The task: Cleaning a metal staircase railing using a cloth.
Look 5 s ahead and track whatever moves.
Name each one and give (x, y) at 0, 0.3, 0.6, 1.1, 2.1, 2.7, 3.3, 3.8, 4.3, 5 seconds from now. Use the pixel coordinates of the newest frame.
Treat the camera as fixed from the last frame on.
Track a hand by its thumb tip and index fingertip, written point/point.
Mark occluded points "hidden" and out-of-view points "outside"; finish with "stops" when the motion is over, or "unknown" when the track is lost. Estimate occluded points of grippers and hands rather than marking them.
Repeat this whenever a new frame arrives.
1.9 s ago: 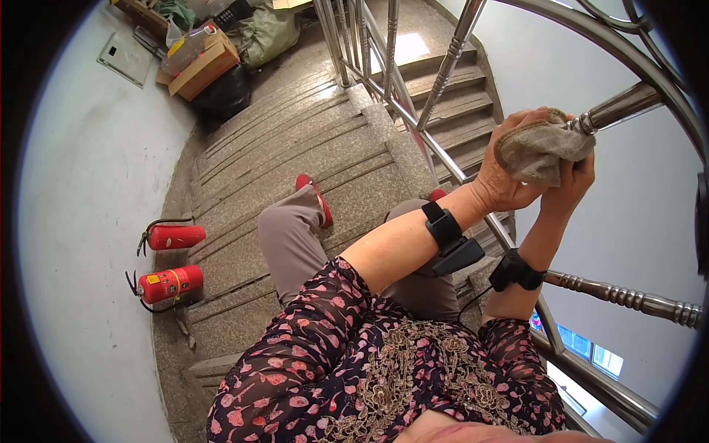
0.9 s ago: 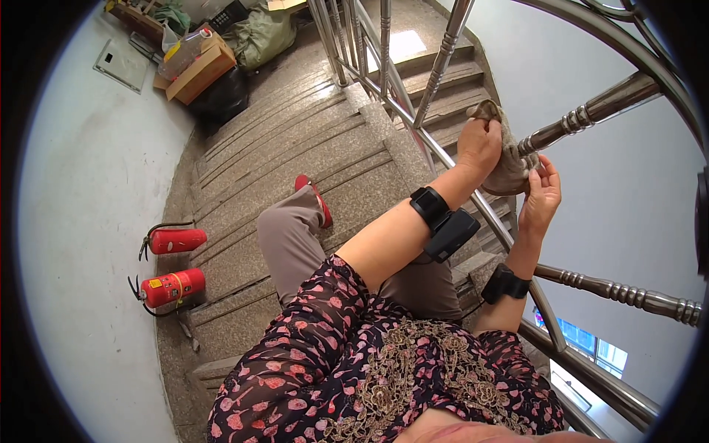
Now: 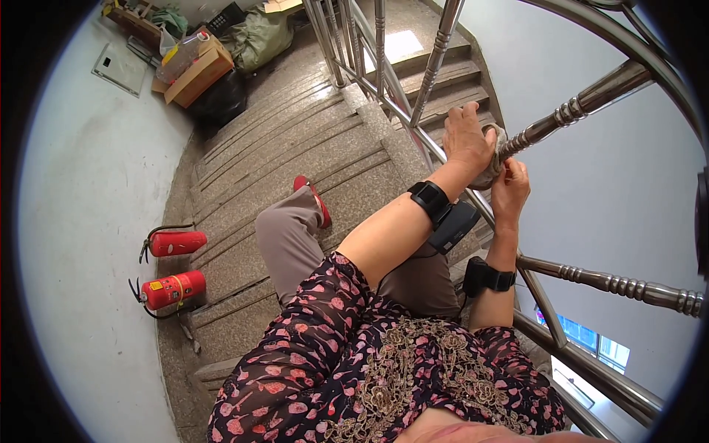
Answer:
gray-brown cleaning cloth: (493, 155) (493, 155) (492, 155) (491, 163) (519, 140) (557, 118) (542, 116) (538, 120) (532, 128) (519, 135)
left hand: (492, 132)/(475, 108) (491, 129)/(482, 141) (494, 129)/(487, 144) (494, 129)/(492, 153) (518, 116)/(524, 145) (548, 168)/(534, 106) (531, 138)/(516, 96) (524, 130)/(517, 106) (518, 130)/(515, 123) (503, 128)/(500, 131)
right hand: (503, 167)/(503, 161) (495, 170)/(495, 164) (488, 170)/(490, 158) (482, 174)/(488, 163) (505, 168)/(503, 162) (585, 134)/(590, 114) (552, 132)/(558, 116) (538, 135)/(546, 123) (528, 144)/(544, 128) (512, 147)/(526, 135)

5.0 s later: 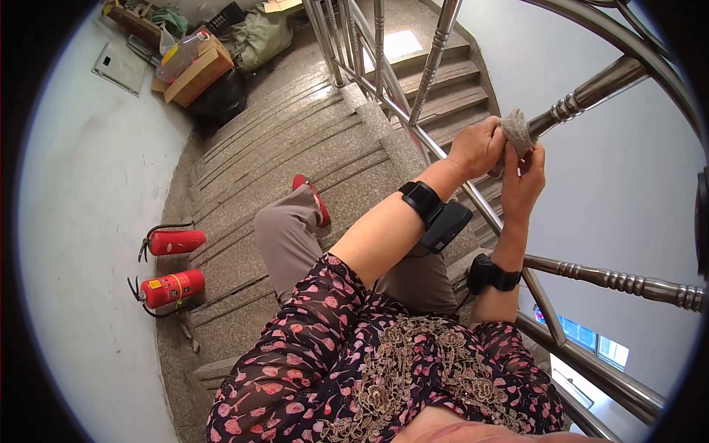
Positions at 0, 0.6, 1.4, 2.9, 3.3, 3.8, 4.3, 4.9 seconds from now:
gray-brown cleaning cloth: (515, 133) (481, 156) (491, 158) (626, 82) (592, 105) (574, 121) (558, 123) (545, 129)
left hand: (499, 126)/(497, 130) (472, 166)/(470, 164) (478, 171)/(471, 161) (611, 101)/(595, 63) (575, 134)/(558, 110) (567, 143)/(548, 120) (560, 142)/(536, 111) (546, 145)/(531, 123)
right hand: (509, 145)/(523, 133) (477, 169)/(486, 160) (491, 170)/(490, 166) (635, 102)/(634, 84) (606, 105)/(616, 94) (583, 121)/(585, 109) (563, 128)/(569, 113) (545, 138)/(549, 128)

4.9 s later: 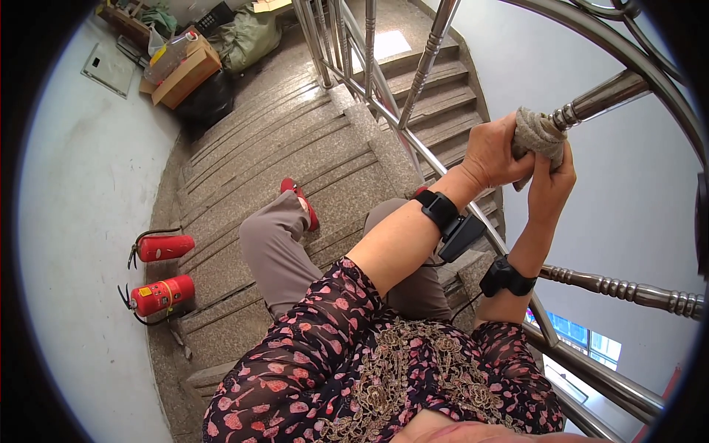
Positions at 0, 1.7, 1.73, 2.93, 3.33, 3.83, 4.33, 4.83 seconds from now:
gray-brown cleaning cloth: (538, 135) (521, 139) (521, 139) (490, 155) (479, 163) (477, 168) (478, 172) (506, 152)
left hand: (539, 151)/(524, 129) (514, 155)/(520, 130) (514, 156)/(520, 130) (493, 178)/(480, 162) (472, 182)/(467, 172) (462, 181)/(460, 173) (462, 178)/(452, 166) (506, 166)/(486, 147)
right hand: (538, 144)/(542, 134) (538, 150)/(541, 131) (537, 151)/(541, 132) (500, 163)/(493, 154) (482, 166)/(478, 160) (478, 169)/(470, 165) (485, 171)/(472, 169) (517, 162)/(510, 148)

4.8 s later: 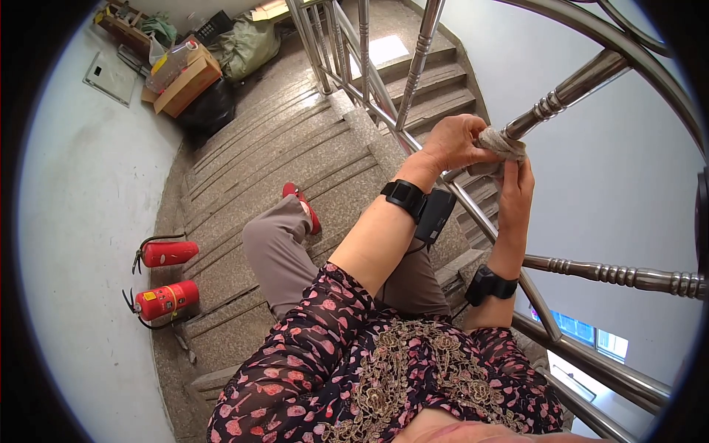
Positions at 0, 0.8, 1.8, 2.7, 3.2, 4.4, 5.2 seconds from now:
gray-brown cleaning cloth: (500, 147) (514, 142) (511, 144) (518, 122) (508, 125) (638, 84) (570, 45)
left hand: (500, 161)/(480, 144) (510, 145)/(499, 132) (511, 144)/(510, 135) (518, 151)/(505, 138) (507, 155)/(496, 141) (578, 71)/(599, 22) (583, 95)/(562, 12)
right hand: (510, 155)/(504, 143) (531, 155)/(521, 141) (536, 148)/(532, 143) (536, 116)/(535, 104) (523, 123)/(523, 114) unknown

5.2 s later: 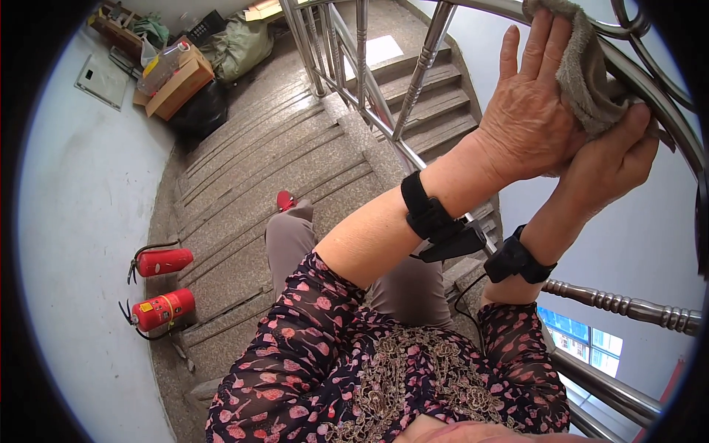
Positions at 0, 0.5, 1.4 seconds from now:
gray-brown cleaning cloth: (587, 75) (548, 120) (510, 153)
left hand: (594, 128)/(585, 41) (557, 152)/(559, 117) (507, 172)/(500, 159)
right hand: (645, 109)/(629, 91) (584, 125)/(584, 108) (542, 154)/(530, 138)

